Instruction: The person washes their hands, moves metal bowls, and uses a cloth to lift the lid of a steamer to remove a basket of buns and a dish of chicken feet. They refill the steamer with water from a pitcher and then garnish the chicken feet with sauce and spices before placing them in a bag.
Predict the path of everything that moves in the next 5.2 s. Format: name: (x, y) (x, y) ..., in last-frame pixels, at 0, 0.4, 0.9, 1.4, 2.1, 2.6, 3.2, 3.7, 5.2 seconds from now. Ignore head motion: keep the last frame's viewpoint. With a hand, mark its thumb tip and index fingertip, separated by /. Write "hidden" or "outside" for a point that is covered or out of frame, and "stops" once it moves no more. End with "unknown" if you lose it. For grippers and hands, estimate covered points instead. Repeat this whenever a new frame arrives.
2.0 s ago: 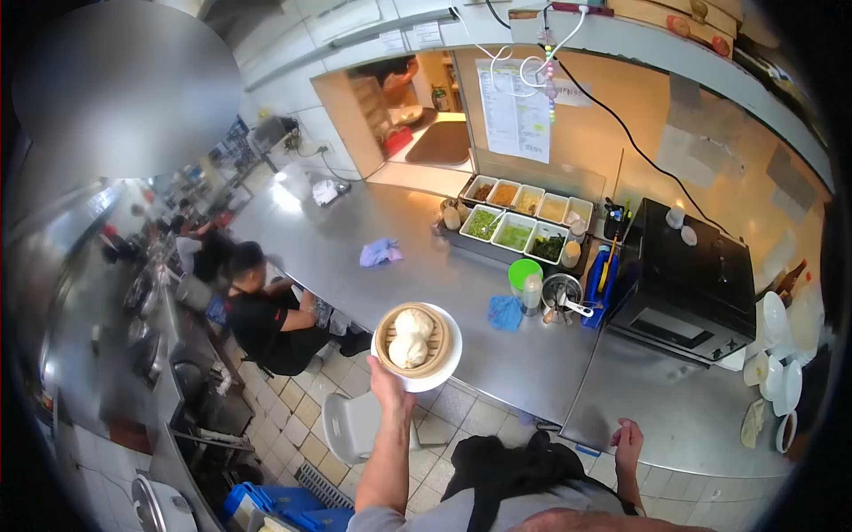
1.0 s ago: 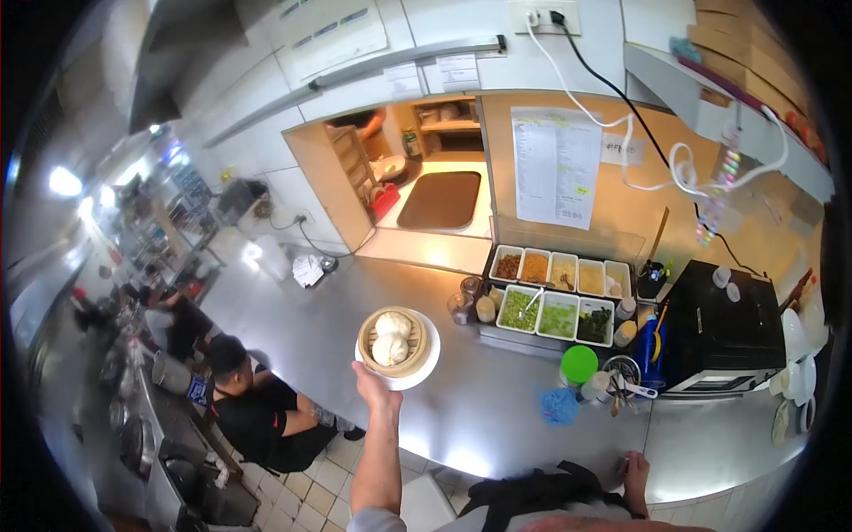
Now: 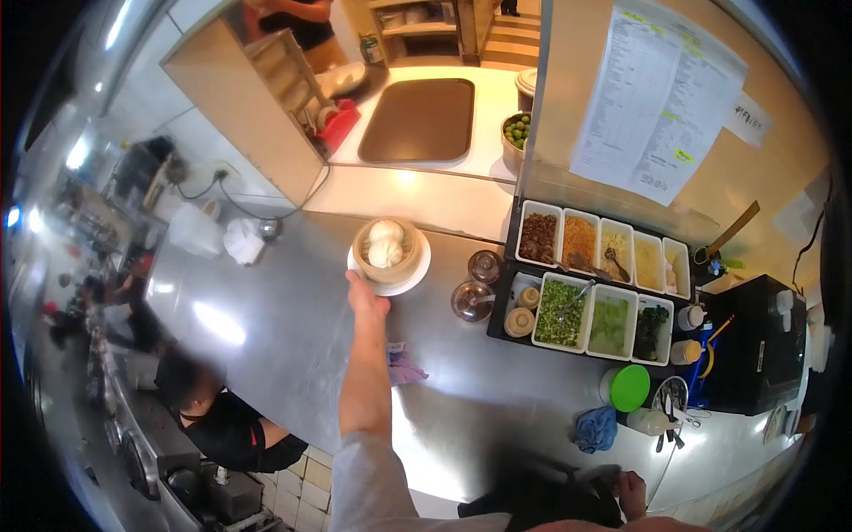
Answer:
bamboo basket of buns on a white plate: (389, 251) (395, 254) (396, 231) (396, 231) hidden hidden hidden hidden hidden
left hand: (349, 272)/(364, 264) (353, 285)/(377, 277) (348, 310)/(369, 308) (589, 512)/(599, 495) outside/(668, 526) (746, 500)/(748, 492) unknown
right hand: (623, 474)/(617, 482) (622, 478)/(616, 487) (626, 494)/(620, 497) (623, 531)/outside outside outside outside unknown

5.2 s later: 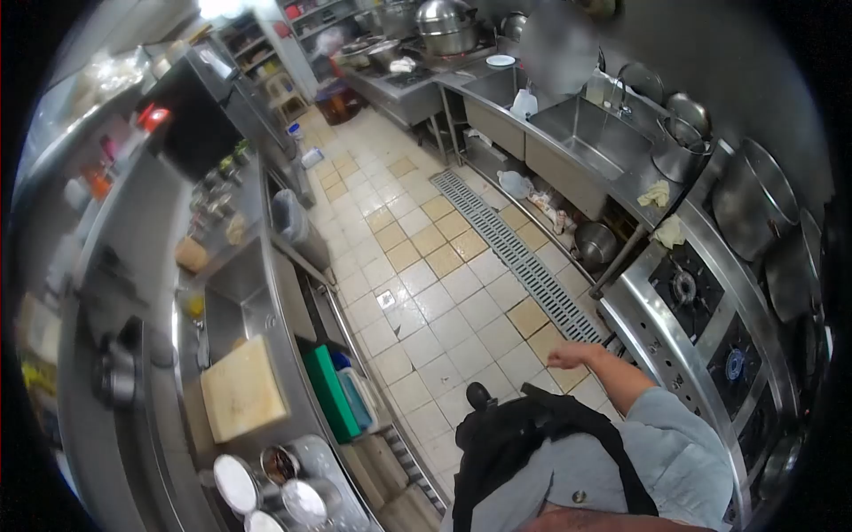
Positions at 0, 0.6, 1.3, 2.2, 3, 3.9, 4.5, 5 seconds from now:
white cloth: (402, 64) (402, 64) (402, 64) (402, 64) (401, 61) (382, 40) (388, 51) (387, 50)
left hand: (456, 488)/(456, 492) (378, 258)/(376, 262) (389, 271)/(391, 285) (386, 87)/(383, 90) (397, 63)/(396, 57) (385, 39)/(380, 38) (388, 57)/(391, 57) (384, 55)/(385, 54)
right hand: (551, 366)/(553, 363) (549, 308)/(548, 319) (455, 143)/(456, 148) (469, 107)/(468, 110) (454, 81)/(455, 84) (444, 78)/(446, 81) (440, 79)/(441, 83) (438, 73)/(441, 77)

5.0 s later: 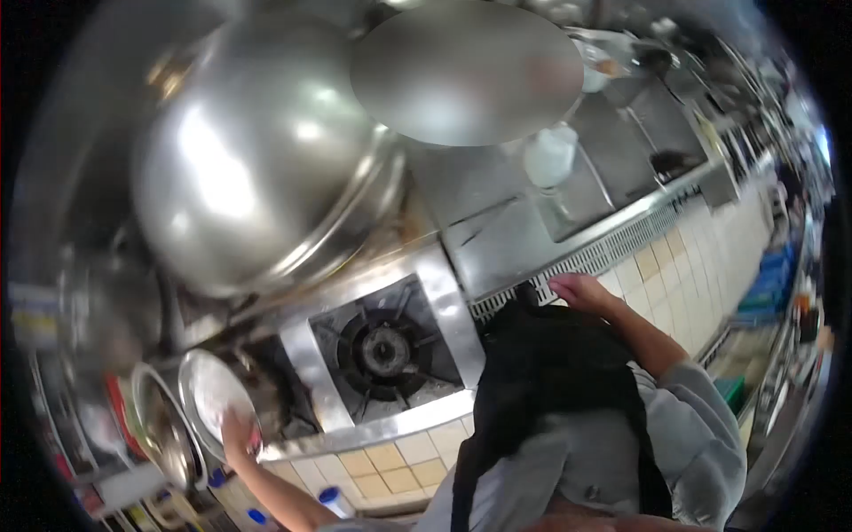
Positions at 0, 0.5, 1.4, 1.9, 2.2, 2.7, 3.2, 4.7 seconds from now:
translucent plastic water pitcher: (550, 157) (550, 157) (547, 160) (567, 206) stops
metal tongs: (485, 219) (485, 219) (485, 219) (485, 219) (485, 219) (485, 219) (499, 213) (646, 174)
left hand: (247, 414)/(234, 406) (374, 415)/(347, 396) (552, 161)/(530, 158) (589, 81)/(584, 81) (587, 63)/(585, 63) (584, 78)/(581, 76) (508, 211)/(502, 193) outside
right hand: (553, 289)/(551, 287) (593, 247)/(590, 242) (562, 159)/(560, 165) (593, 208)/(594, 207) (603, 197)/(603, 197) (611, 195)/(609, 192) (598, 180)/(592, 174) (654, 161)/(651, 152)

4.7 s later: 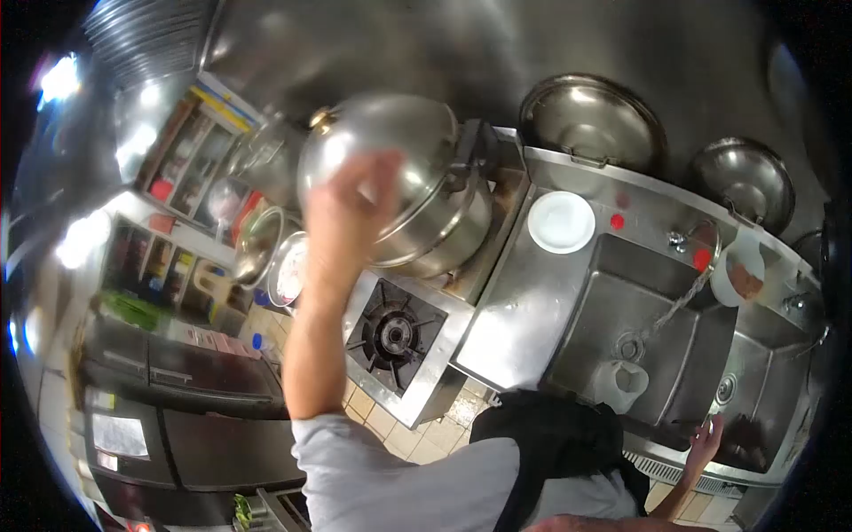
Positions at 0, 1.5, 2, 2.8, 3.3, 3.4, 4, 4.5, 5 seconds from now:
metal tongs: (692, 428) hidden hidden (684, 423) (684, 424) (685, 425) (724, 430) (650, 318) (435, 188)
domed steel steamer lid with brass knob: (379, 166) (252, 251) (307, 384) (390, 338) stops
left hand: (399, 180)/(399, 157) (172, 234)/(177, 215) (264, 358)/(260, 350) (367, 336)/(365, 328) (481, 330)/(477, 310) (527, 328)/(524, 309) (717, 313)/(709, 320) (659, 319)/(666, 298) (359, 396)/(383, 347)
right hand: (707, 424)/(718, 414) (627, 347)/(627, 340) (608, 339)/(608, 331) (699, 405)/(713, 394) (700, 411)/(708, 408) (700, 419)/(707, 414) (732, 450)/(740, 441) (672, 370)/(677, 344) (417, 220)/(401, 185)

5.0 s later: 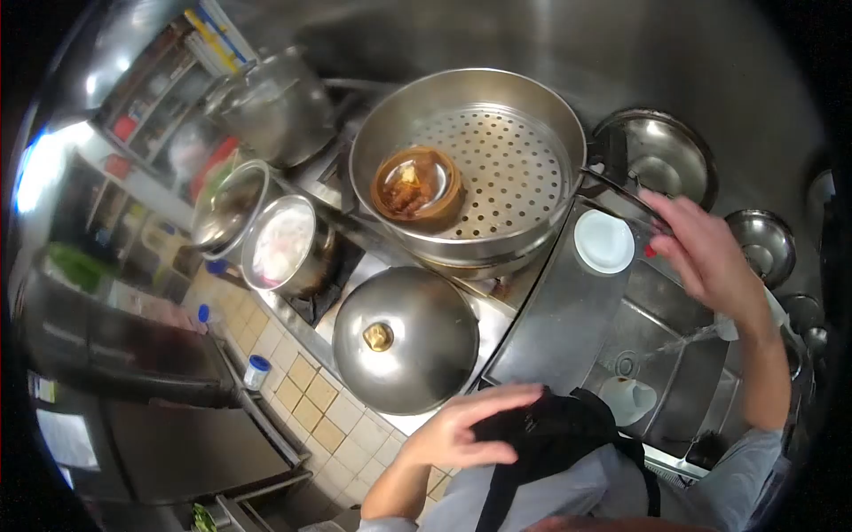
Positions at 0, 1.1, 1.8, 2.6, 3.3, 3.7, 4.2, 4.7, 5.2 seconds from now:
metal tongs: (626, 202) (428, 188) (464, 188) (524, 138) (727, 186) (656, 246) (626, 246) (706, 369) (707, 418)
bamboo basket with dish of chicken feet: (417, 188) (413, 186) (443, 182) (486, 121) (696, 156) (637, 227) (609, 235) stops
left hand: (516, 462)/(532, 390) (380, 387)/(395, 346) (370, 400)/(383, 358) (413, 406)/(428, 362) (441, 407)/(484, 364) (444, 400)/(484, 376) (534, 362)/(542, 345) (634, 259)/(624, 229) (641, 374)/(649, 355)
right hand: (658, 247)/(645, 197) (476, 170)/(479, 173) (513, 174)/(518, 176) (585, 134)/(585, 128) (756, 220)/(762, 215) (679, 262)/(686, 259) (642, 271)/(641, 267) (696, 392)/(705, 375) (699, 434)/(713, 422)

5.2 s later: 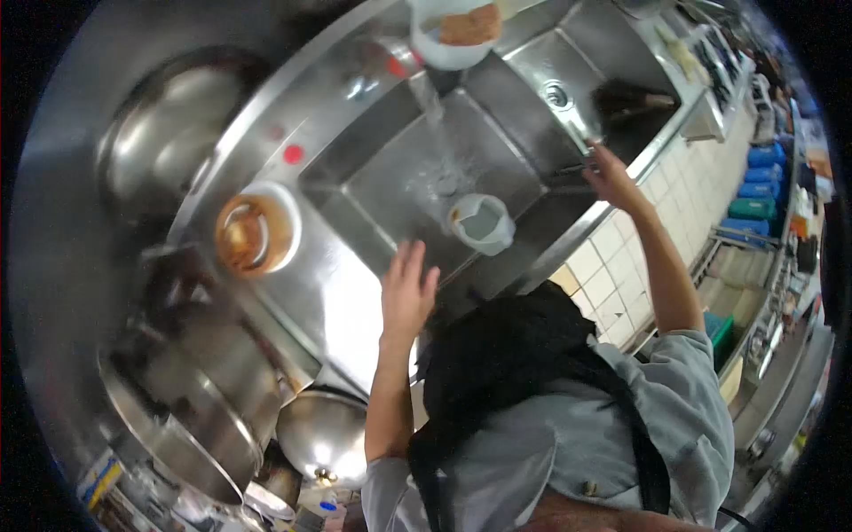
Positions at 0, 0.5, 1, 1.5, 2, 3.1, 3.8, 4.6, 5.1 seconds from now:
translucent plastic water pitcher: (482, 223) (482, 223) (455, 230) (268, 419) outside (165, 469) hidden (446, 189) (426, 189)
left hand: (433, 269)/(415, 243) (521, 259)/(505, 237) (476, 244)/(472, 238) (274, 513)/(269, 488) unknown
right hand: (589, 171)/(588, 140) (582, 167)/(584, 139) (601, 167)/(599, 147) (512, 222)/(503, 210) (471, 255)/(463, 246) (453, 240)/(444, 231) (464, 245)/(455, 236) (526, 249)/(517, 237) (519, 247)/(514, 238)

